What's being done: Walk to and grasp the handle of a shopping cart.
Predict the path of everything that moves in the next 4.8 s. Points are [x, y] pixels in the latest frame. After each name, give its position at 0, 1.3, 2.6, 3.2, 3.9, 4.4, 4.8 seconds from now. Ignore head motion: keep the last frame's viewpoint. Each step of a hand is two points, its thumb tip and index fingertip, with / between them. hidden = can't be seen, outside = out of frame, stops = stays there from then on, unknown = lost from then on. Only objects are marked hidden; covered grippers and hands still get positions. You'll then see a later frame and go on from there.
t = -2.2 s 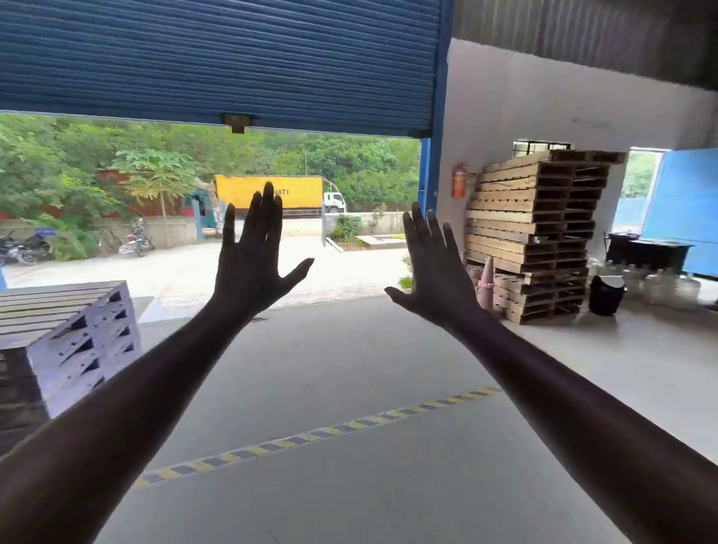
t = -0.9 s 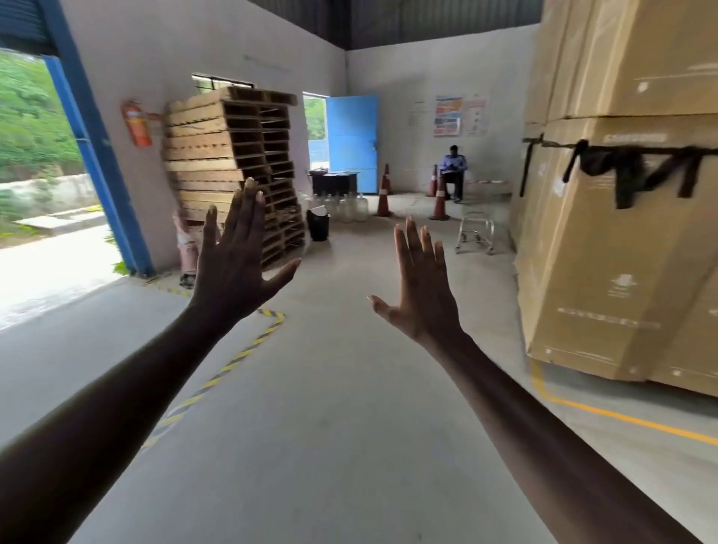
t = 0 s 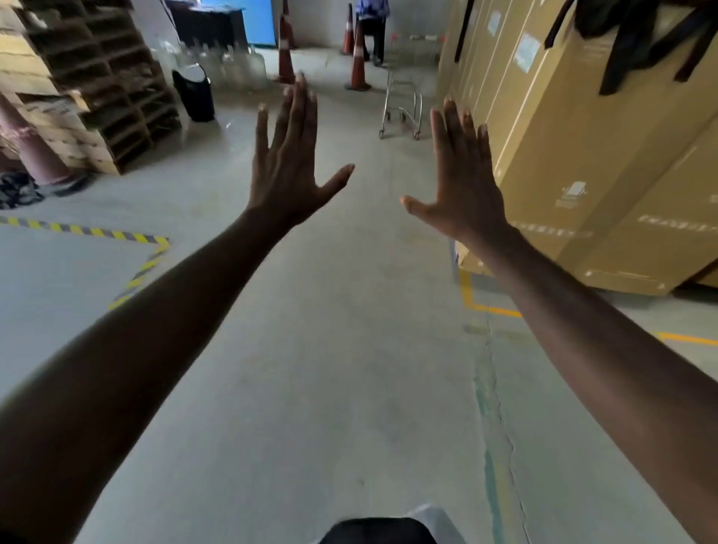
wire shopping cart with two red front corner caps: [406, 81] [406, 81] [406, 81] [406, 81] [406, 81] [412, 29] [415, 31]
left hand: [353, 163]/[307, 95] [354, 72]/[338, 50] [389, 28]/[380, 16] [405, 24]/[398, 15] [412, 25]/[405, 17] [409, 38]/[405, 30] [411, 41]/[404, 42]
right hand: [403, 197]/[441, 110] [367, 86]/[380, 54] [395, 39]/[404, 18] [409, 31]/[419, 16] [416, 35]/[423, 22] [418, 42]/[421, 34] [420, 43]/[422, 43]

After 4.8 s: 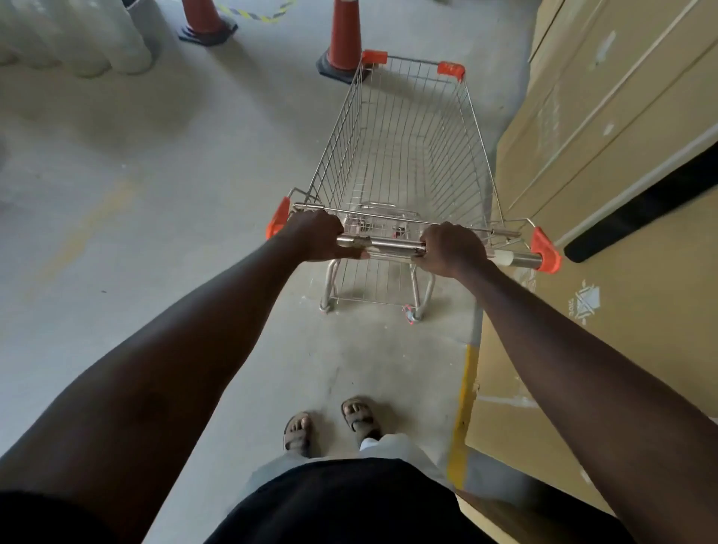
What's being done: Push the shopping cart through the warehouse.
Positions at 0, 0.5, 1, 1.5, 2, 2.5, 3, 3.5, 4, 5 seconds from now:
wire shopping cart with two red front corner caps: [398, 185] [355, 189] [218, 226] [54, 341] outside outside outside outside outside hidden
left hand: [363, 254]/[329, 244] [330, 278]/[290, 276] [225, 345]/[179, 372] [78, 490]/outside outside outside outside outside outside unknown
right hand: [413, 255]/[428, 245] [380, 268]/[388, 261] [275, 301]/[277, 290] [119, 401]/[128, 387] outside outside outside outside outside unknown

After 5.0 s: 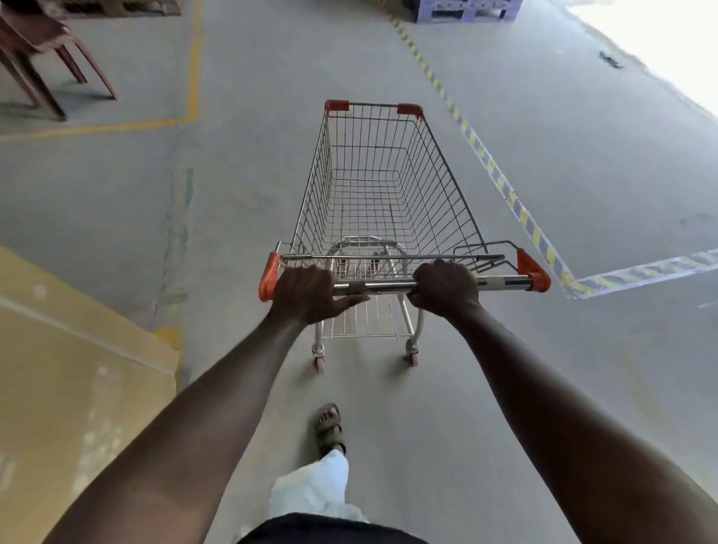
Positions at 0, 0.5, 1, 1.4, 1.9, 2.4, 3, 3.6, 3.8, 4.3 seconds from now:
wire shopping cart with two red front corner caps: [376, 219] [359, 84] [376, 5] outside outside outside outside outside outside outside
left hand: [367, 298]/[319, 294] [350, 157]/[317, 161] [366, 58]/[340, 74] [370, 18]/[347, 28] outside outside outside outside outside outside
right hand: [416, 292]/[424, 288] [388, 159]/[396, 163] [393, 70]/[399, 74] [393, 26]/[398, 30] outside outside outside outside outside outside

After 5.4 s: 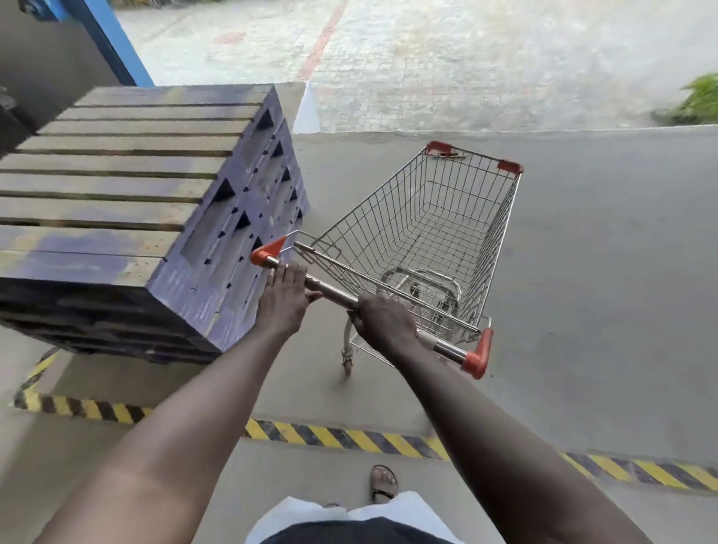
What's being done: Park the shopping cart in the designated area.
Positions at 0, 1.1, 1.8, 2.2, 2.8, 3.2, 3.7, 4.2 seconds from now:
wire shopping cart with two red front corner caps: [421, 258] [376, 284] [376, 284] hidden hidden hidden hidden hidden
left hand: [318, 291]/[298, 262] [244, 312]/[188, 268] outside unknown
right hand: [352, 306]/[364, 307] [268, 321]/[265, 260] outside unknown

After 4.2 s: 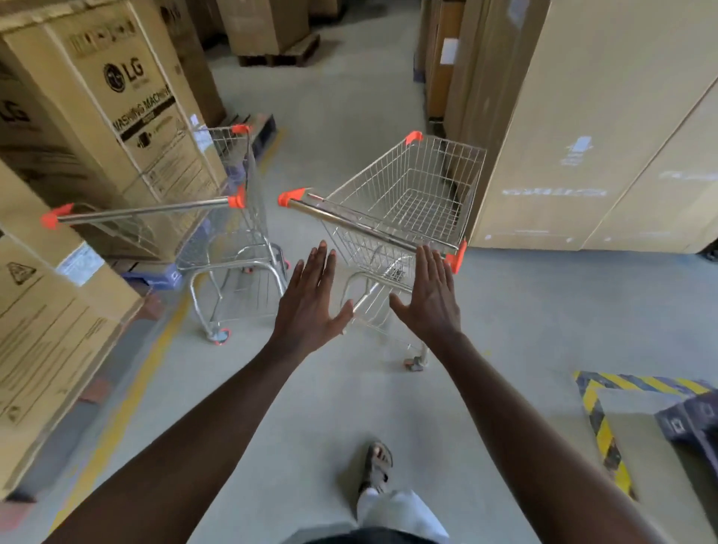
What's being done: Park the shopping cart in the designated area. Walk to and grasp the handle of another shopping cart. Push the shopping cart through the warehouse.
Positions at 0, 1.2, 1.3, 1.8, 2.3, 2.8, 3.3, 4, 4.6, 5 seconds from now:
wire shopping cart with one red front corner cap: [398, 230] [404, 230] [404, 230] [404, 253] [413, 298] [421, 349] [399, 388] [310, 492] outside outside
left hand: [350, 300]/[330, 256] [364, 241]/[352, 232] [367, 244]/[355, 235] [377, 292]/[364, 281] [377, 384]/[362, 365] [389, 543]/[366, 500] outside outside outside outside
right hand: [390, 297]/[422, 250] [394, 255]/[405, 255] [403, 254]/[410, 252] [422, 297]/[431, 293] [428, 393]/[448, 390] outside outside outside outside outside

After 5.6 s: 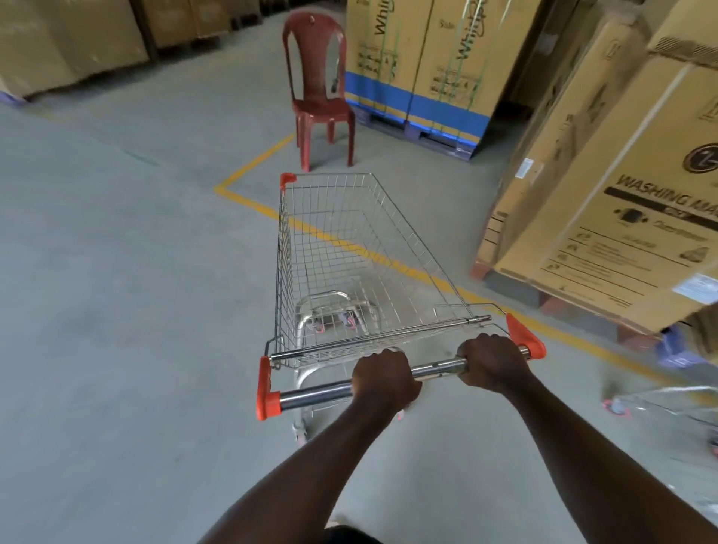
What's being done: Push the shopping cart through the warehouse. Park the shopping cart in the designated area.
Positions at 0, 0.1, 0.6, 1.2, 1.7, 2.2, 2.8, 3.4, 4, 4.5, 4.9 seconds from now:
wire shopping cart with one red front corner cap: [348, 286] [340, 275] [304, 218] [197, 182] [82, 152] outside outside outside outside outside outside
left hand: [410, 376]/[397, 366] [405, 354]/[391, 346] [374, 261]/[354, 265] [276, 195]/[258, 204] [173, 164]/[158, 177] [80, 137]/[74, 155] outside outside outside outside outside
right hand: [463, 366]/[472, 365] [452, 342]/[460, 339] [394, 244]/[394, 241] [291, 179]/[294, 179] [190, 148]/[195, 148] [87, 120]/[91, 124] outside outside outside outside outside

